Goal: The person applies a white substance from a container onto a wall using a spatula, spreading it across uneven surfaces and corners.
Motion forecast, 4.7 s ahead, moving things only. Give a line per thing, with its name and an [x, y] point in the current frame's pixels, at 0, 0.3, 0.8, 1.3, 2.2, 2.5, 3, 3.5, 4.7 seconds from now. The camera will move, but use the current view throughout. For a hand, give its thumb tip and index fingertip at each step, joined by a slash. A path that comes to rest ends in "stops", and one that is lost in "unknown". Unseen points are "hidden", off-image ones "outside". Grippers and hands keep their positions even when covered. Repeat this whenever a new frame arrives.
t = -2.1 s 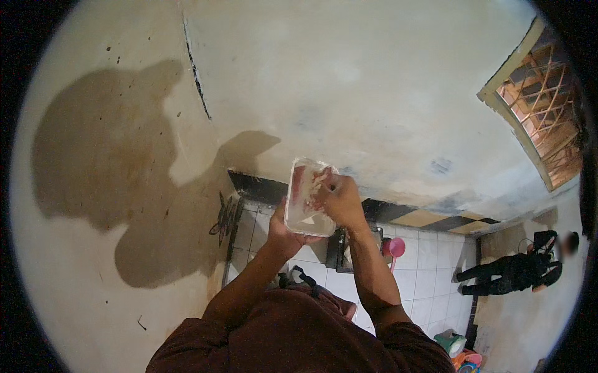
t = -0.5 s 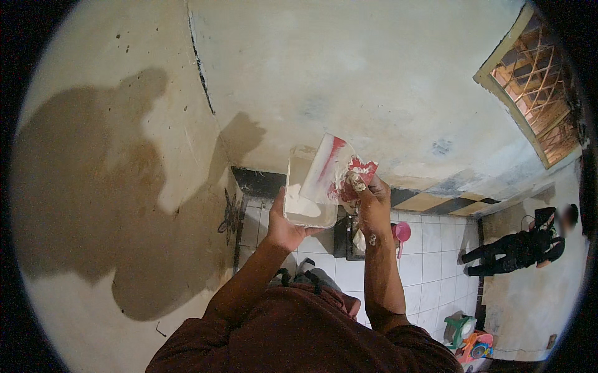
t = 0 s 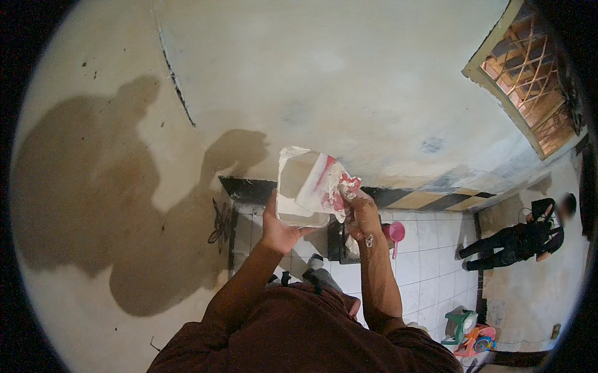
white rectangular plastic container: [304, 187] [317, 171] [301, 167] [288, 171] [244, 201] [246, 209] [249, 214] [259, 218] [255, 220]
red plaster-covered spatula: [328, 187] [350, 172] [363, 139] [385, 127] [347, 131] [407, 144] [325, 127] [368, 129] [335, 124]
left hand: [274, 190]/[306, 187] [290, 176]/[315, 171] [277, 177]/[298, 164] [267, 180]/[285, 167] [219, 211]/[243, 197] [222, 218]/[245, 206] [225, 224]/[248, 211] [234, 228]/[258, 216] [231, 229]/[253, 216]
right hand: [344, 188]/[340, 188] [361, 179]/[358, 176] [367, 143]/[365, 140] [388, 129]/[384, 126] [345, 138]/[345, 139] [408, 145]/[409, 144] [318, 130]/[325, 126] [353, 135]/[358, 128] [328, 140]/[330, 120]

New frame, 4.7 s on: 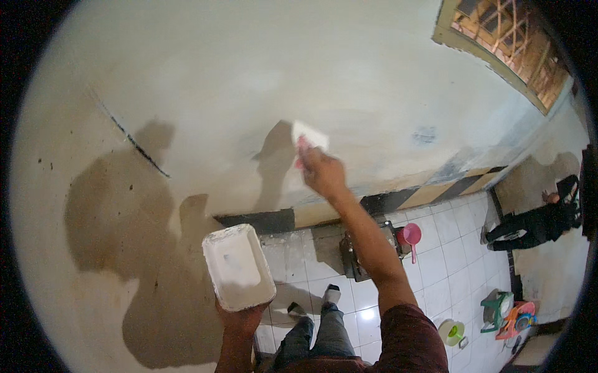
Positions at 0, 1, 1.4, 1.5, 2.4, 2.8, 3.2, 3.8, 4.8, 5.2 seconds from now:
white rectangular plastic container: [239, 268] [241, 268] [239, 270] [240, 270] [238, 272] [240, 269] [242, 269] [230, 276] [233, 274] [235, 274]
red plaster-covered spatula: [308, 144] [317, 87] [321, 170] [358, 158] [402, 128] [294, 162] [415, 136] [298, 148] [321, 132] [356, 169]
left hand: [216, 280]/[237, 263] [218, 283]/[241, 266] [218, 284]/[238, 270] [219, 284]/[240, 270] [216, 287]/[237, 270] [217, 283]/[237, 265] [221, 283]/[242, 266] [210, 295]/[228, 276] [210, 291]/[229, 273] [213, 290]/[234, 271]
right hand: [305, 164]/[301, 141] [321, 107]/[312, 101] [319, 185]/[312, 171] [357, 174]/[359, 158] [401, 135]/[405, 127] [305, 184]/[303, 170] [407, 148]/[411, 146] [297, 168]/[293, 149] [307, 143]/[317, 131] [350, 180]/[352, 179]

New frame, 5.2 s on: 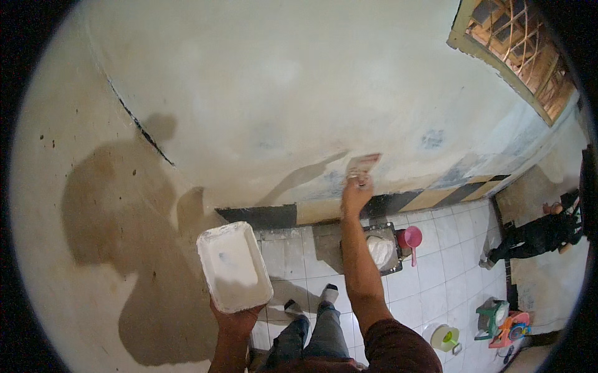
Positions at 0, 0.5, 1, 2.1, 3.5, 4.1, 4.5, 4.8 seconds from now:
white rectangular plastic container: [235, 267] [234, 265] [276, 257] [389, 215] [378, 215] [399, 216] [405, 220] [415, 226]
red plaster-covered spatula: [362, 168] [333, 119] [348, 246] [398, 214] [406, 199] [402, 212] [410, 215] [417, 218]
left hand: [211, 282]/[234, 264] [208, 281]/[233, 262] [246, 269]/[274, 254] [372, 229]/[381, 211] [357, 225]/[376, 210] [395, 230]/[396, 211] [423, 241]/[403, 216] [411, 248]/[411, 222]
right hand: [355, 178]/[357, 177] [322, 120]/[321, 119] [356, 246]/[353, 238] [411, 203]/[402, 203] [424, 198]/[416, 194] [415, 213]/[409, 209] [424, 212]/[417, 212] [428, 221]/[424, 219]

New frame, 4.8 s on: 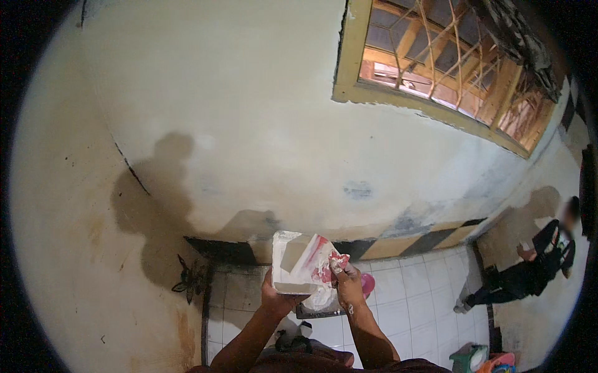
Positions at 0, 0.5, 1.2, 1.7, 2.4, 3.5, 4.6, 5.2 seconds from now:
white rectangular plastic container: [295, 263] [318, 267] [320, 255] [296, 265] [287, 267] [280, 268] [279, 265] [274, 265]
red plaster-covered spatula: [321, 261] [342, 271] [366, 215] [364, 192] [362, 215] [361, 211] [360, 186] [353, 216]
left hand: [284, 280]/[298, 261] [295, 269]/[319, 268] [306, 266]/[318, 252] [278, 276]/[294, 261] [271, 277]/[285, 263] [261, 279]/[279, 265] [261, 276]/[277, 261] [257, 274]/[275, 261]
right hand: [333, 265]/[329, 263] [355, 277]/[352, 273] [371, 223]/[369, 219] [364, 189]/[363, 189] [367, 212]/[365, 210] [363, 206]/[362, 207] [365, 181]/[362, 181] [356, 211]/[353, 210]

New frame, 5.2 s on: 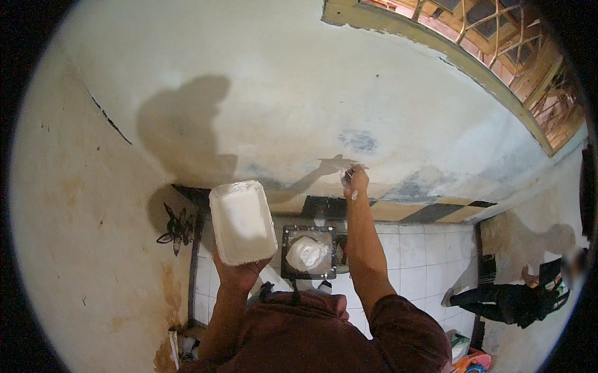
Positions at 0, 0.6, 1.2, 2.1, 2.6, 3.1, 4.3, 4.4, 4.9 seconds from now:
white rectangular plastic container: [242, 223] [242, 224] [251, 224] [244, 225] [258, 225] [280, 227] [275, 219] [254, 228] [255, 225]
red plaster-covered spatula: [350, 170] [378, 139] [400, 111] [304, 168] [328, 152] [399, 180] [376, 172] [351, 156] [409, 175]
left hand: [221, 233]/[243, 218] [220, 235]/[243, 219] [228, 236]/[252, 220] [224, 237]/[247, 221] [238, 237]/[260, 220] [259, 236]/[282, 222] [251, 227]/[278, 213] [232, 238]/[257, 224] [236, 235]/[257, 223]
right hand: [355, 164]/[352, 163] [394, 142]/[388, 137] [408, 102]/[407, 105] [317, 173]/[311, 168] [339, 155]/[334, 151] [410, 182]/[404, 177] [383, 166]/[380, 167] [359, 149]/[355, 149] [400, 177]/[405, 179]

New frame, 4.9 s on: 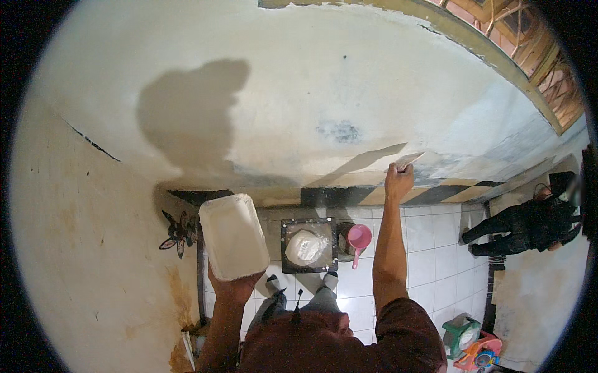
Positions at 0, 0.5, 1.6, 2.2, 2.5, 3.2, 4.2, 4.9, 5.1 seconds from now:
white rectangular plastic container: [234, 237] [217, 241] [214, 238] [221, 242] [212, 244] [213, 247] [228, 249] [222, 243] [218, 247]
red plaster-covered spatula: [406, 161] [286, 150] [245, 150] [424, 116] [250, 120] [354, 79] [330, 143] [308, 89] [317, 168]
left hand: [215, 249]/[236, 234] [222, 261]/[223, 245] [202, 254]/[216, 240] [199, 255]/[221, 239] [194, 262]/[212, 244] [194, 264]/[214, 247] [211, 263]/[229, 248] [203, 257]/[220, 242] [198, 260]/[215, 244]
right hand: [395, 165]/[402, 166] [269, 157]/[278, 149] [243, 168]/[244, 160] [419, 118]/[421, 117] [232, 142]/[238, 130] [335, 85]/[345, 74] [319, 160]/[317, 145] [301, 111]/[292, 94] [309, 183]/[307, 171]

